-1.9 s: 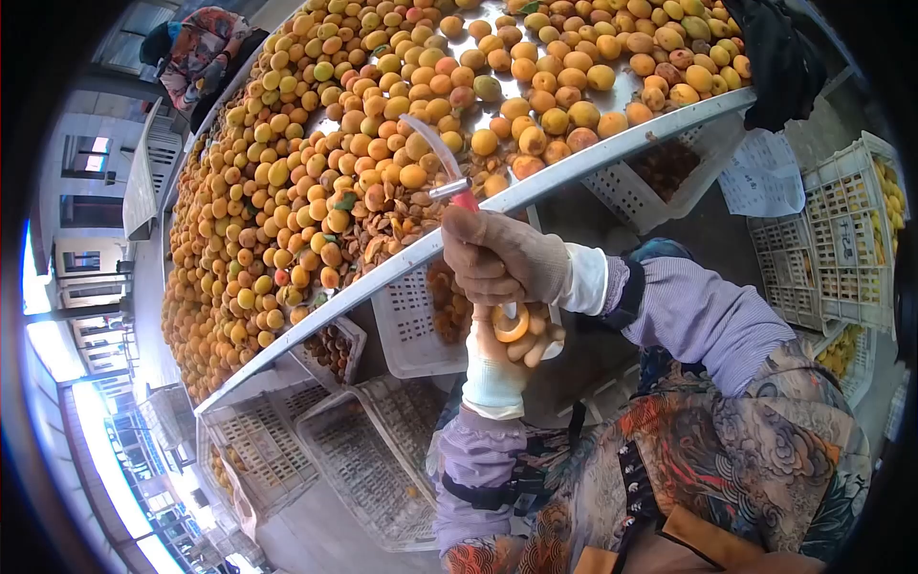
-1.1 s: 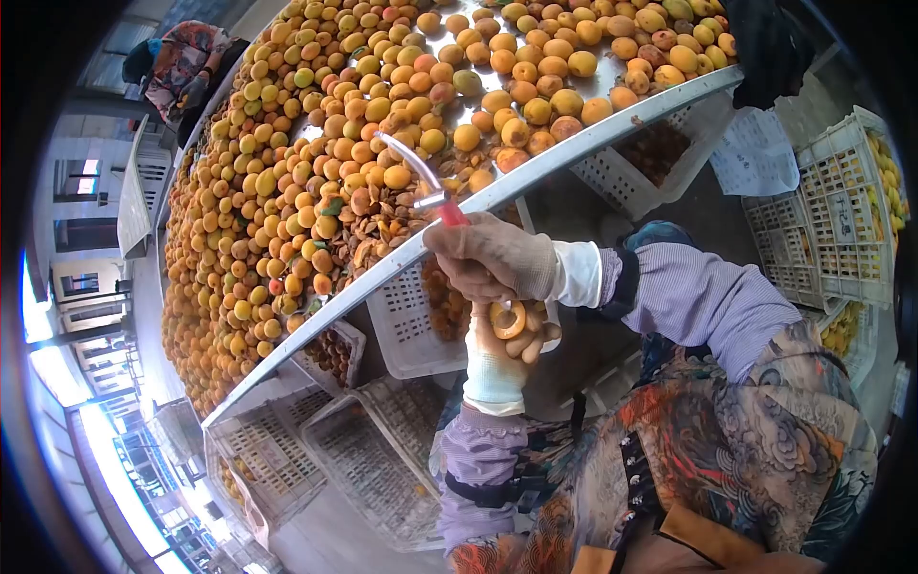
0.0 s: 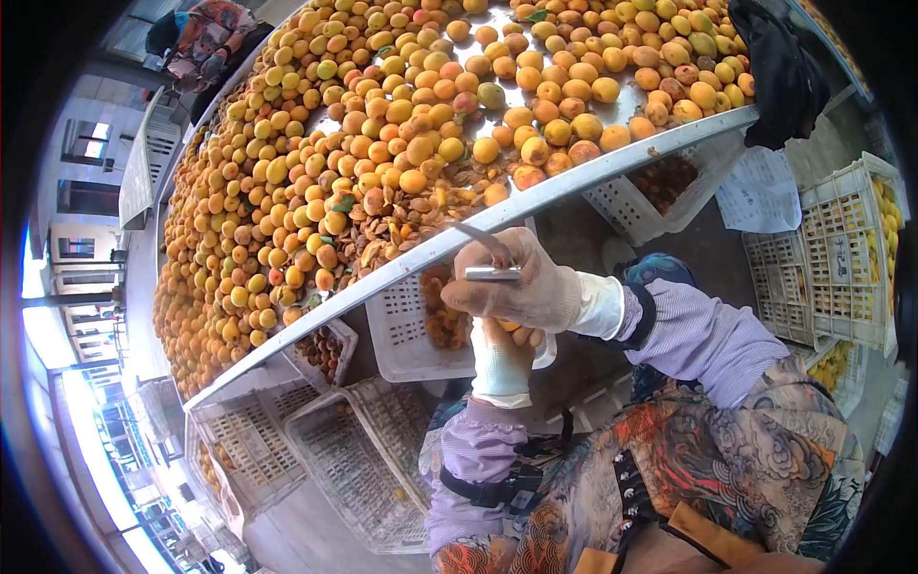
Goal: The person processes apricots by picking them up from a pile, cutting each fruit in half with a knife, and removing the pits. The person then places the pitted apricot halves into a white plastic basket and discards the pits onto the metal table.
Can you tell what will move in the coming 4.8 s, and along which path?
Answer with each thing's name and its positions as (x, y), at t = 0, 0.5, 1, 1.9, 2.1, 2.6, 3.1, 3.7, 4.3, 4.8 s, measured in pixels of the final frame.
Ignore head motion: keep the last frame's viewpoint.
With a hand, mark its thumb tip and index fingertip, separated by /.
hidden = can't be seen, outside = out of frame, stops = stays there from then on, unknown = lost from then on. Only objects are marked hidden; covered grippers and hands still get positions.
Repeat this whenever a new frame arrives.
curved knife with red handle: (501, 268) (480, 298) (461, 270) (509, 188) (517, 179) (471, 205) (427, 301) (478, 204) (641, 100) (667, 92)
orange apricot: (509, 324) (508, 325) (507, 326) (503, 304) (507, 296) (439, 299) (400, 311) (458, 307) hidden hidden
left hand: (463, 292)/(503, 290) (468, 295)/(499, 291) (469, 294)/(502, 289) (464, 285)/(500, 276) (477, 279)/(511, 276) (404, 299)/(439, 281) (378, 313)/(411, 293) (436, 302)/(447, 282) (457, 154)/(436, 135) (483, 61)/(460, 46)
right hand: (447, 304)/(470, 307) (440, 334)/(459, 327) (429, 311)/(456, 308) (473, 186)/(488, 220) (482, 169)/(490, 202) (440, 216)/(446, 232) (415, 325)/(412, 311) (459, 223)/(451, 230) (622, 83)/(616, 102) (645, 79)/(645, 93)

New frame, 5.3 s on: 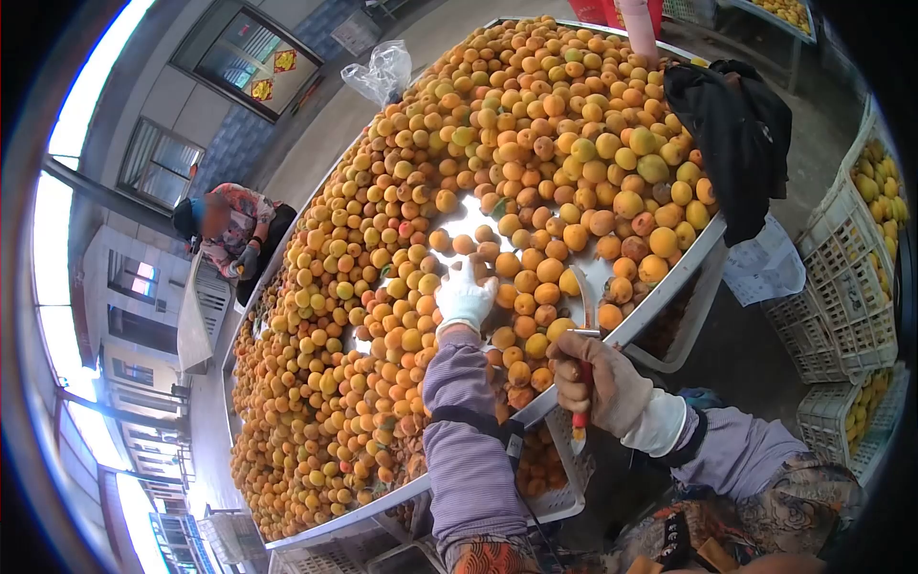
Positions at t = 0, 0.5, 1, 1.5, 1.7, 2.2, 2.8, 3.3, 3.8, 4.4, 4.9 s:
curved knife with red handle: (590, 334) (578, 351) (540, 380) (495, 454) (508, 421) (477, 447) (489, 421) (470, 497) (474, 501) stops
orange apricot: hidden hidden (457, 319) (460, 475) (484, 490) (503, 501) (494, 498) (437, 501) (444, 497) (452, 495) (456, 489)
left hand: (496, 280)/(478, 258) (481, 325)/(462, 308) (468, 323)/(457, 307) (463, 490)/(442, 459) (482, 505)/(474, 470) (490, 514)/(501, 477) (481, 513)/(490, 477) (440, 514)/(422, 486) (452, 509)/(431, 482) (451, 506)/(435, 480) (447, 500)/(454, 477)
right hand: (564, 338)/(561, 353) (553, 357)/(553, 376) (525, 385)/(516, 409) (481, 467)/(485, 473) (490, 429)/(484, 449) (456, 461)/(461, 471) (467, 421)/(471, 447) (465, 514)/(466, 509) (463, 522)/(465, 508) (469, 513)/(475, 501) (468, 513)/(469, 500)

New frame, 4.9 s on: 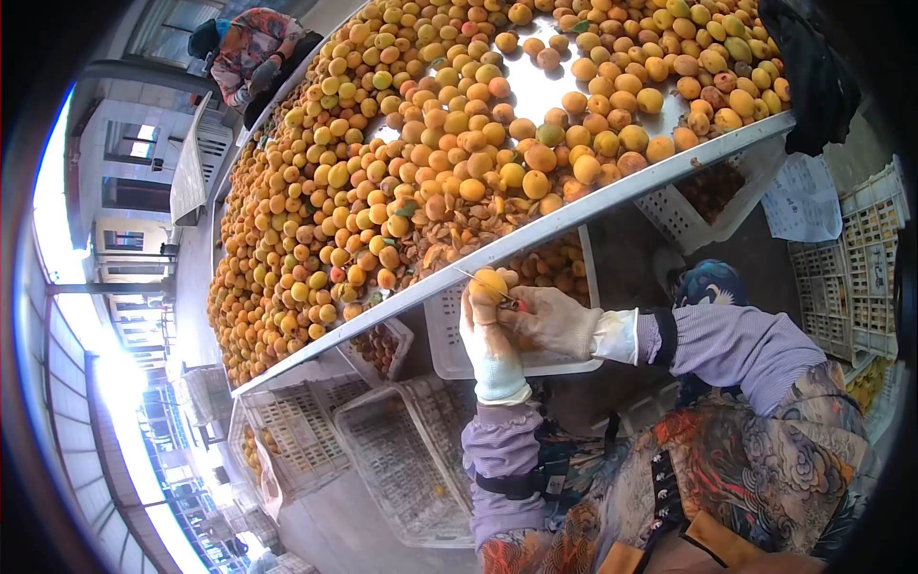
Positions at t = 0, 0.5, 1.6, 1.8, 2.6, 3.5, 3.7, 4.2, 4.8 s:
curved knife with red handle: (512, 301) (515, 299) (515, 300) (515, 306) (510, 302) (509, 311) (506, 314) (507, 316) (500, 273)
orange apricot: (488, 286) (492, 284) (491, 287) (493, 290) (486, 285) (491, 298) (485, 299) (446, 312) hidden
left hand: (478, 296)/(485, 273) (478, 291)/(481, 269) (486, 291)/(494, 277) (478, 291)/(497, 285) (476, 287)/(486, 276) (478, 293)/(493, 292) (472, 298)/(486, 294) (420, 322)/(447, 296) (476, 295)/(493, 288)
right hand: (498, 321)/(496, 310) (501, 316)/(497, 305) (500, 319)/(499, 313) (500, 324)/(495, 313) (497, 320)/(497, 325) (499, 324)/(494, 319) (498, 340)/(512, 343) (488, 332)/(492, 328) (483, 284)/(484, 283)

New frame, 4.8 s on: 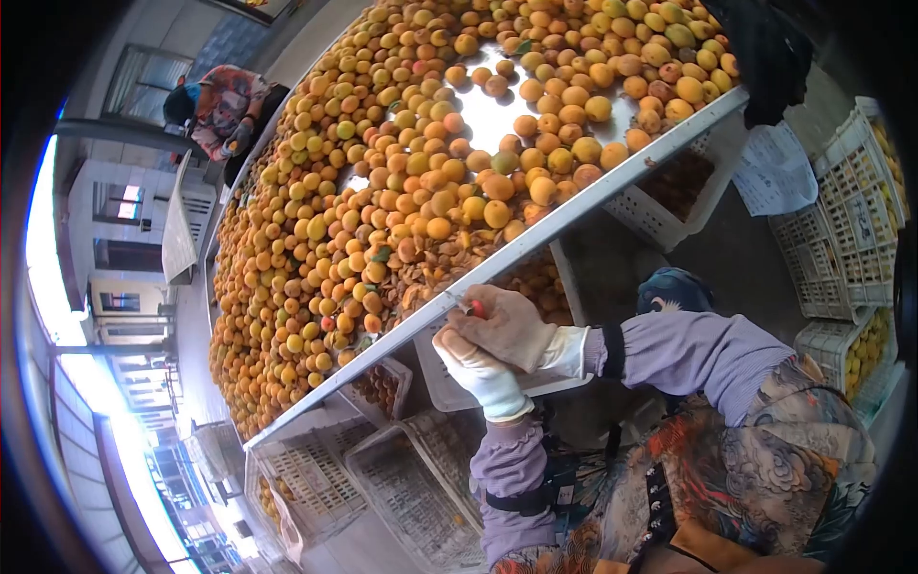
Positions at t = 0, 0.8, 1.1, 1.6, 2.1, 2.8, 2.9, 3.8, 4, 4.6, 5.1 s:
curved knife with red handle: (469, 306) (469, 310) (465, 315) (463, 334) (471, 279) (499, 227) (496, 237) (504, 226) (501, 227) (496, 259) (498, 235)
orange apricot: hidden hidden hidden hidden (478, 326) (505, 330) (511, 331) (519, 336) (534, 332) (535, 334) (541, 335)
left hand: (449, 330)/(466, 321) (454, 345)/(470, 333) (452, 332)/(475, 314) (466, 348)/(489, 348) (481, 343)/(456, 318) (515, 339)/(495, 307) (525, 339)/(509, 305) (529, 341)/(515, 315) (540, 344)/(532, 316) (536, 337)/(539, 312) (541, 335)/(538, 314)
right hand: (454, 319)/(457, 317) (449, 318)/(451, 322) (458, 324)/(468, 321) (461, 353)/(472, 350) (463, 308)/(470, 315) (480, 243)/(486, 270) (472, 256)/(483, 281) (475, 243)/(488, 273) (475, 245)/(488, 276) (468, 293)/(484, 301) (473, 258)/(496, 283)

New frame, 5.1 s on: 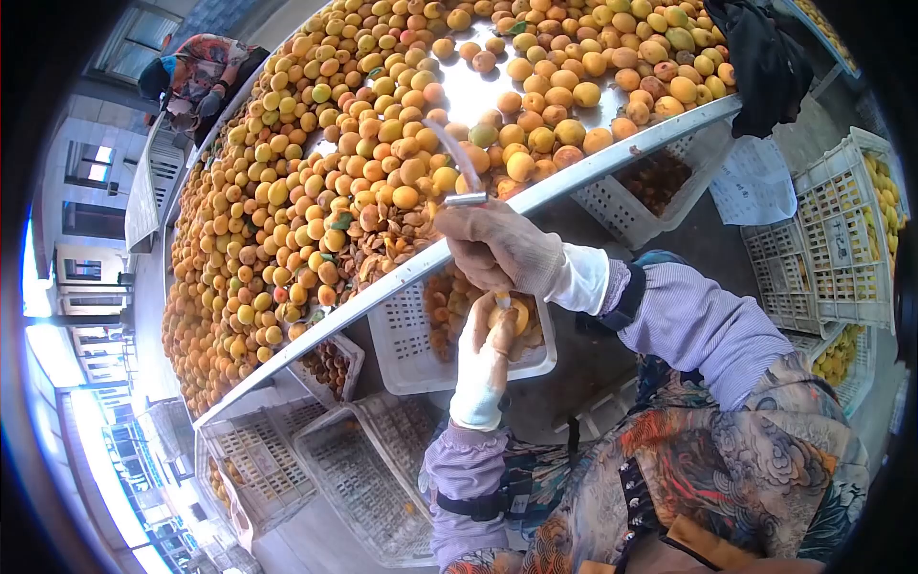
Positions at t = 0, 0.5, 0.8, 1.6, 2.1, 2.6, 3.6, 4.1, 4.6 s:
curved knife with red handle: (475, 198) (470, 212) (469, 195) (468, 213) (474, 204) (484, 187) (448, 279) (471, 203) (426, 383)
orange apricot: (508, 316) (486, 314) (486, 314) (490, 327) (483, 321) (483, 308) (503, 322) (513, 328) hidden
left hand: (509, 315)/(506, 294) (452, 300)/(482, 297) (455, 296)/(487, 296) (456, 310)/(482, 310) (459, 320)/(476, 303) (470, 301)/(475, 286) (546, 346)/(546, 336) (468, 317)/(522, 313) (500, 353)/(497, 332)
right hand: (445, 220)/(467, 251) (440, 231)/(440, 249) (440, 212)/(455, 238) (440, 223)/(459, 249) (440, 212)/(461, 237) (453, 193)/(471, 220) (437, 324)/(480, 331) (447, 214)/(481, 266) (428, 393)/(430, 392)

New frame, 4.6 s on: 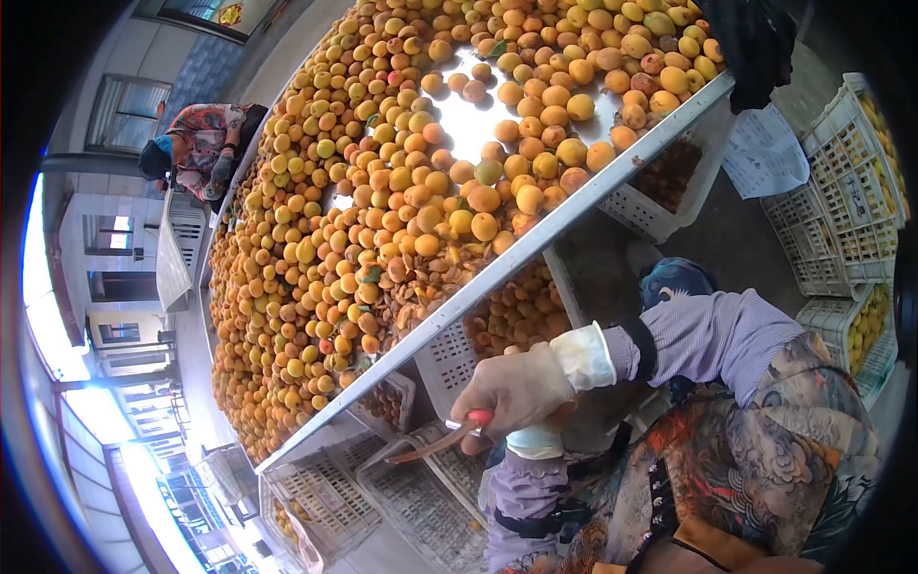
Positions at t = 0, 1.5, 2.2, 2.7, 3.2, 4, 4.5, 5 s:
curved knife with red handle: (468, 426) (570, 136) (570, 137) (489, 285) (476, 344) (486, 348) stops
reddish apricot: (483, 198) (483, 198) (477, 190) (446, 309) (441, 335) (451, 329) (458, 337) (460, 335)
left hand: (539, 375)/(534, 355) (464, 316)/(447, 308) (493, 201)/(464, 181) (439, 323)/(416, 288) (448, 355)/(417, 320) (446, 343)/(428, 318) (439, 347)/(449, 317) (452, 342)/(460, 322)
right hand: (470, 435)/(472, 433) (539, 149)/(548, 173) (541, 147)/(547, 169) (480, 305)/(495, 314) (474, 368)/(506, 373) (472, 369)/(493, 376) (474, 369)/(493, 377) (477, 372)/(504, 377)

